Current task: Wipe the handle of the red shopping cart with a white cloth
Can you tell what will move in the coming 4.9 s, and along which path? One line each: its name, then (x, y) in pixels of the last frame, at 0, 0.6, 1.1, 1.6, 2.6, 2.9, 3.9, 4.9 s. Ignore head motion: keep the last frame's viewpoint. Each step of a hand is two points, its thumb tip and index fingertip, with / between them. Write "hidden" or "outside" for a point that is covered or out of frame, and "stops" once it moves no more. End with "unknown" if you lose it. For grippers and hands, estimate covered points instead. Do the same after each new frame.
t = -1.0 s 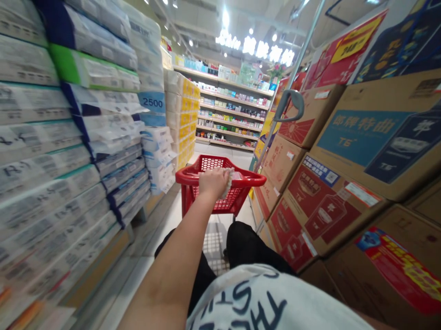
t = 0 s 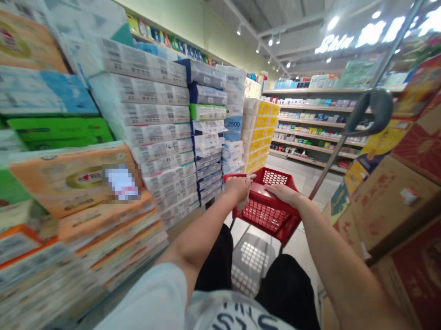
white cloth: (249, 184) (253, 188) (260, 184) (251, 183) (251, 179) (249, 179) (262, 187) (268, 185)
left hand: (251, 183)/(248, 187) (257, 185)/(256, 185) (258, 186)/(258, 182) (253, 183)/(254, 180) (251, 184)/(253, 180) (250, 183)/(251, 182) (259, 186)/(261, 180) (267, 186)/(265, 187)

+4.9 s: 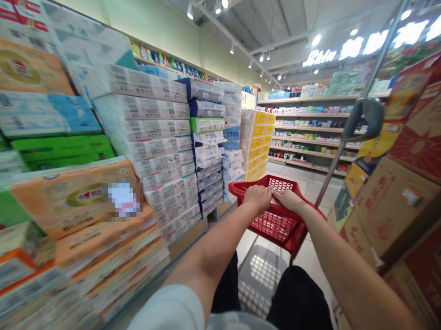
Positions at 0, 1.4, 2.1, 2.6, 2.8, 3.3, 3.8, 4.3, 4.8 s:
white cloth: (271, 192) (271, 191) (270, 191) (267, 195) (259, 198) (264, 191) (264, 194) (267, 196) (261, 203)
left hand: (271, 193)/(269, 195) (271, 192)/(268, 196) (267, 191)/(265, 195) (265, 192)/(265, 192) (261, 192)/(259, 195) (260, 192)/(259, 193) (260, 193)/(261, 192) (261, 193)/(262, 192) (262, 190)/(262, 183)

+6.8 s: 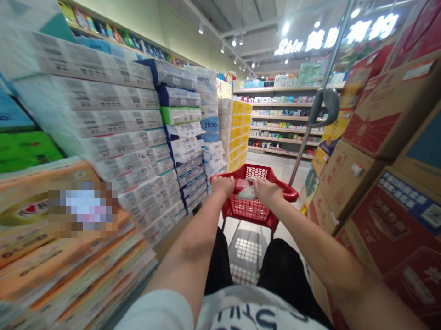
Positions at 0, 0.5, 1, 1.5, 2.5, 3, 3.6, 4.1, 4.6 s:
left hand: (232, 179)/(229, 184) (232, 179)/(229, 184) (232, 177)/(228, 184) (245, 180)/(246, 175) (244, 179)/(242, 181) stops
right hand: (255, 184)/(254, 181) (253, 186)/(254, 180) (254, 187)/(254, 180) (248, 195)/(249, 181) (260, 190)/(263, 182) (256, 194)/(256, 183) (254, 192)/(257, 182) (253, 193)/(254, 183) (252, 195)/(255, 182)

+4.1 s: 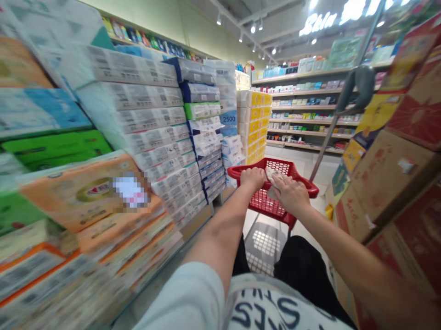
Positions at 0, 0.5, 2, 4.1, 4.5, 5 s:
white cloth: (271, 182) (271, 183) (273, 179) (266, 175) (268, 169) (267, 182)
red shopping cart: (271, 192) (269, 192) (268, 190) (274, 183) stops
right hand: (273, 186)/(274, 176) (271, 188)/(275, 175) (279, 191)/(277, 179) (265, 168)/(266, 173) (266, 187)/(260, 178) (263, 190)/(264, 172)

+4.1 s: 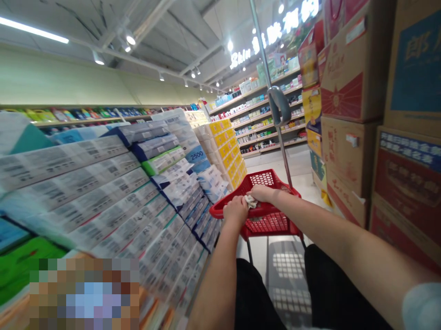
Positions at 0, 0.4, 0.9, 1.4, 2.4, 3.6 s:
white cloth: (250, 201) (249, 197) (254, 210) (249, 202) (247, 202) (241, 205)
red shopping cart: (262, 205) (261, 206) (262, 209) (261, 207) (258, 209) (254, 212)
left hand: (244, 199)/(244, 201) (240, 199)/(241, 201) (238, 201)/(240, 201) (238, 209)/(240, 200) (236, 209)/(238, 201) (232, 212)/(235, 203)
right hand: (246, 194)/(250, 199) (255, 217)/(245, 209) (253, 221)/(246, 200) (254, 218)/(246, 207) (255, 216)/(247, 205) (248, 218)/(240, 208)

